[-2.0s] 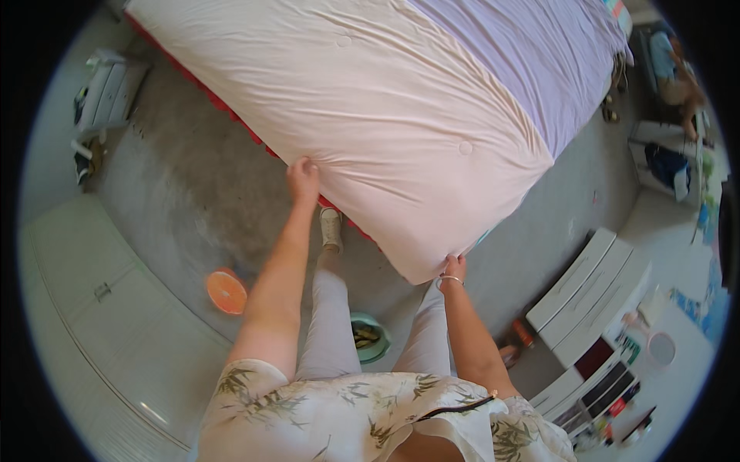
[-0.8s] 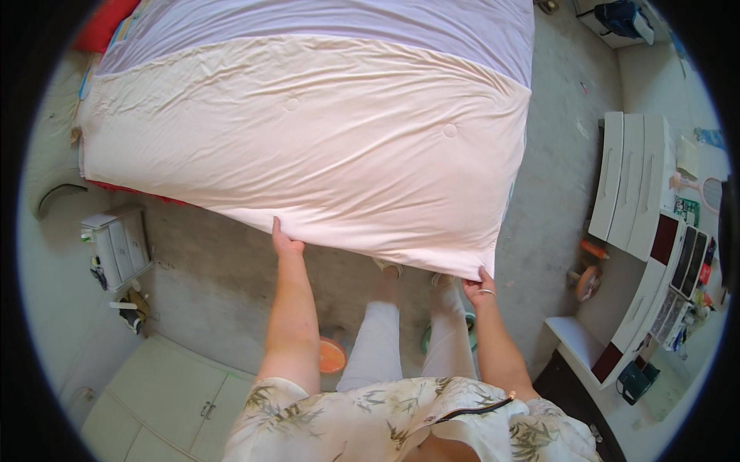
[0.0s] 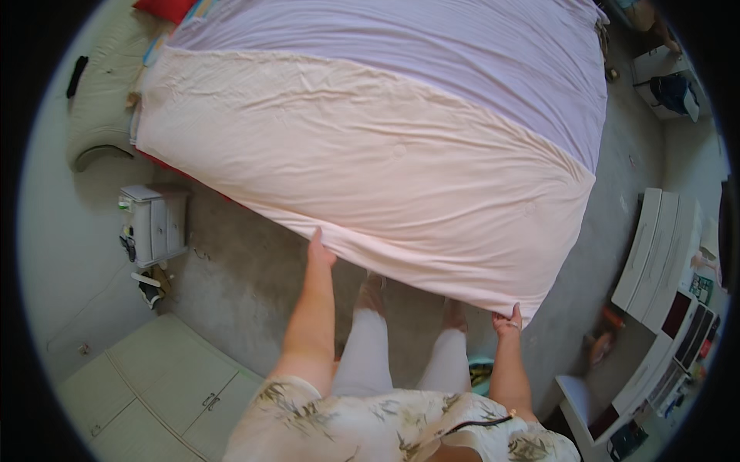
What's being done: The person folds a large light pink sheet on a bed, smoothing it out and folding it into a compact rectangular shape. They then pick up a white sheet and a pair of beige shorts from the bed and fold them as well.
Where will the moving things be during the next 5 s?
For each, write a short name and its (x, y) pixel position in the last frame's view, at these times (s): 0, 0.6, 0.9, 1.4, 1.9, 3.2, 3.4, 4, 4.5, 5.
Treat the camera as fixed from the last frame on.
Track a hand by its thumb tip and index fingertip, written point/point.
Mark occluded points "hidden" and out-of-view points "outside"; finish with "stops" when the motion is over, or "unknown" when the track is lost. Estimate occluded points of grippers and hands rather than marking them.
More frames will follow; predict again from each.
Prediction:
light pink and lavender sheet: (382, 121) (370, 102) (371, 114) (378, 185) (356, 215) (475, 94) (467, 88) (478, 92) (468, 91) (479, 100)
left hand: (317, 225)/(329, 223) (264, 188)/(271, 188) (245, 203)/(249, 204) (229, 241)/(233, 237) (221, 268)/(225, 263) (250, 88)/(260, 91) (276, 64)/(284, 69) (322, 31)/(326, 35) (390, 75)/(385, 60) (389, 40)/(385, 31)
right hand: (521, 301)/(510, 299) (564, 317)/(555, 313) (566, 336)/(561, 335) (550, 371)/(545, 366) (522, 400)/(514, 394) (607, 259)/(602, 261) (605, 215)/(599, 220) (597, 165)/(595, 168) (550, 163)/(564, 159) (582, 159)/(586, 167)

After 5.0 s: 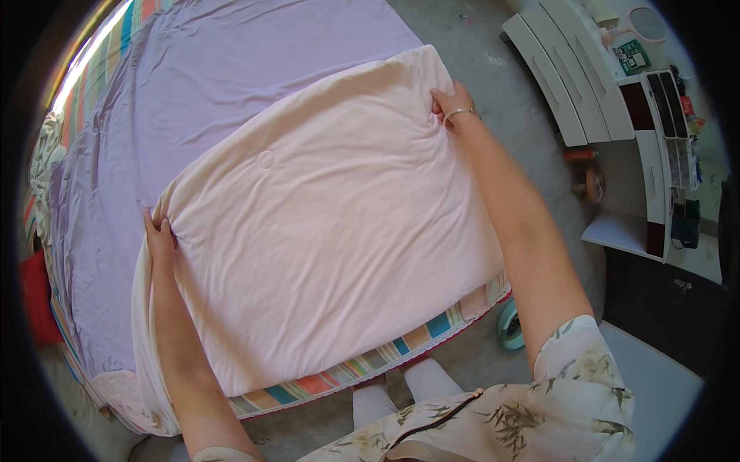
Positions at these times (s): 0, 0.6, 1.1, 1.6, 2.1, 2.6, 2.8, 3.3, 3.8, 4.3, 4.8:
light pink and lavender sheet: (272, 179) (277, 197) (276, 200) (266, 222) (250, 227) (248, 196) (237, 176) (232, 163) (250, 201) (248, 258) (213, 219)
left hand: (162, 218)/(153, 211) (179, 191)/(159, 180) (233, 287)/(212, 272) (325, 314)/(307, 292) (280, 318)/(257, 301) (245, 229)/(219, 215) (244, 233)/(216, 218) (245, 235)/(218, 219) (241, 226)/(215, 213) (284, 372)/(267, 365) (232, 354)/(240, 337)
right hand: (431, 94)/(443, 93) (416, 89)/(437, 69) (438, 203)/(448, 173) (352, 305)/(347, 273) (486, 239)/(503, 218) (392, 126)/(407, 99) (343, 145)/(345, 113) (385, 108)/(396, 74) (379, 133)/(395, 100) (498, 263)/(504, 255) (496, 231)/(490, 234)

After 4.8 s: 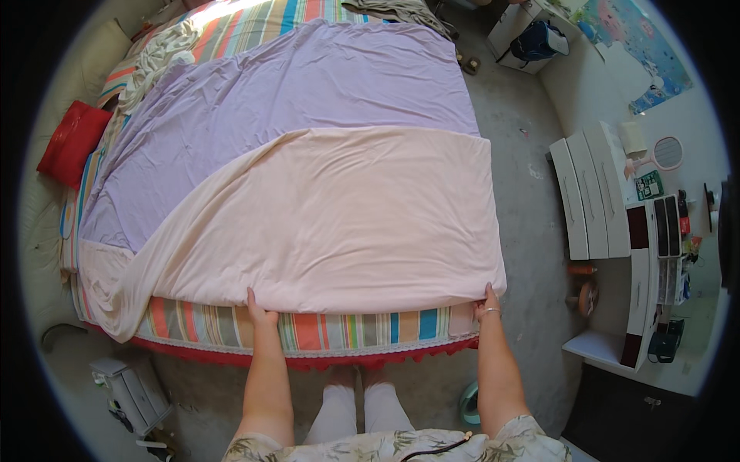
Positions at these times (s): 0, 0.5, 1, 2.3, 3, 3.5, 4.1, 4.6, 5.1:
light pink and lavender sheet: (318, 173) (293, 179) (296, 202) (163, 253) (163, 253) (128, 265) (109, 253) (100, 246) (61, 243)
left hand: (248, 285)/(259, 279) (244, 282)/(252, 280) (251, 321)/(253, 318) (160, 371)/(164, 365) (150, 330)/(158, 328) (148, 331)/(155, 331) (132, 329)/(139, 332) (124, 336)/(132, 331) (59, 278)/(64, 273)
right hand: (489, 280)/(484, 284) (487, 269)/(481, 270) (513, 288)/(512, 291) (307, 289)/(313, 286) (226, 276)/(228, 281) (182, 289)/(187, 292) (155, 277)/(156, 276) (158, 282)/(159, 280) (137, 259)/(136, 259)

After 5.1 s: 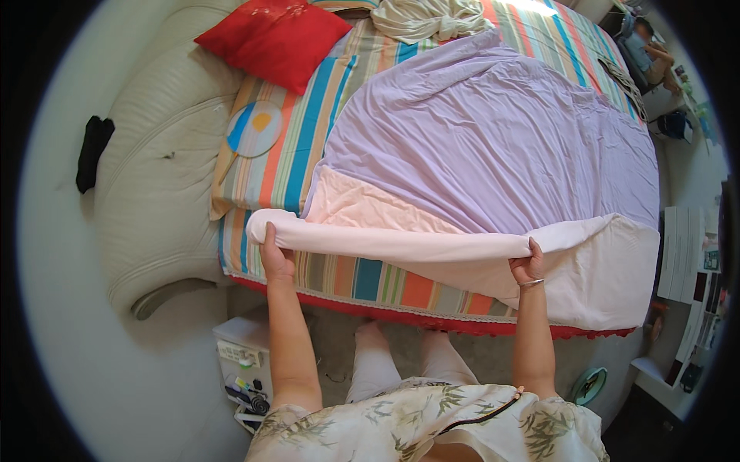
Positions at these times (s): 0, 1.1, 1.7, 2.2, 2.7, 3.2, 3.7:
light pink and lavender sheet: (486, 191) (466, 151) (452, 154) (485, 173) (484, 194) (476, 217) (477, 188)
left hand: (271, 223)/(278, 215) (347, 133)/(340, 128) (340, 165)/(337, 167) (326, 177)/(323, 174) (293, 205)/(293, 198) (293, 233)/(288, 220) (345, 162)/(341, 151)
right hand: (531, 239)/(525, 238) (487, 217)/(488, 225) (476, 246)/(473, 248) (511, 274)/(501, 272) (492, 304)/(485, 300) (500, 309)/(509, 323) (504, 228)/(501, 229)

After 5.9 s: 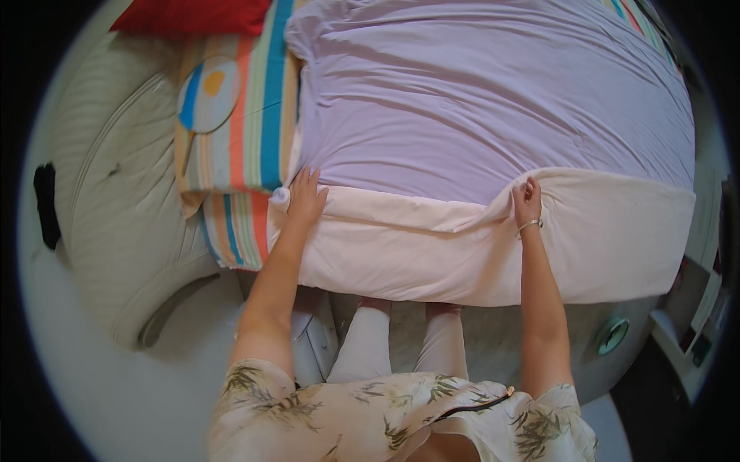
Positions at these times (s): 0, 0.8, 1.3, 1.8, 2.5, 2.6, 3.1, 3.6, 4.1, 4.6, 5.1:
light pink and lavender sheet: (486, 156) (471, 148) (461, 157) (477, 159) (448, 129) (451, 133) (467, 143) (509, 154) (510, 177) (505, 177) (538, 171)
left hand: (324, 187)/(317, 169) (292, 236)/(287, 227) (287, 248)/(272, 232) (288, 230)/(285, 211) (262, 106)/(251, 100) (279, 97)/(255, 84) (290, 232)/(271, 226) (286, 219)/(282, 211) (254, 259)/(249, 248) (266, 262)/(254, 250) (504, 161)/(507, 135)
right hand: (515, 186)/(527, 178) (497, 247)/(504, 242) (512, 216)/(515, 212) (503, 191)/(501, 175) (552, 116)/(557, 111) (542, 103)/(550, 96) (527, 258)/(522, 258) (527, 274)/(515, 278) (527, 286)/(516, 277) (518, 296)/(514, 302) (608, 189)/(610, 184)

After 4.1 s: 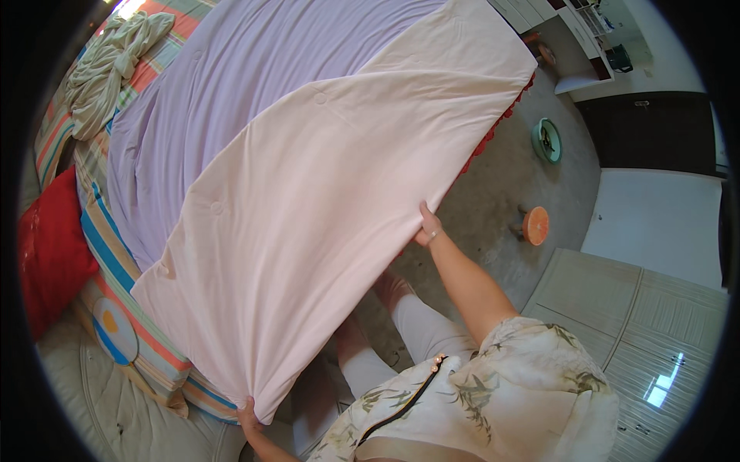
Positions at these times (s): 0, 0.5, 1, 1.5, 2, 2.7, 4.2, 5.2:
light pink and lavender sheet: (312, 162) (319, 161) (319, 134) (322, 111) (317, 122) (256, 173) (214, 205) (227, 215)
left hand: (250, 397)/(243, 393) (263, 390)/(249, 391) (289, 162)/(269, 147) (285, 156)/(260, 148) (283, 161)/(259, 151) (268, 179)/(251, 169) (124, 278)/(122, 287) (192, 321)/(193, 319)
right hand: (420, 200)/(408, 204) (433, 211)/(438, 217) (386, 73)/(385, 68) (389, 52)/(388, 49) (376, 72)/(390, 56) (326, 141)/(328, 115) (294, 154)/(294, 129) (283, 221)/(278, 195)

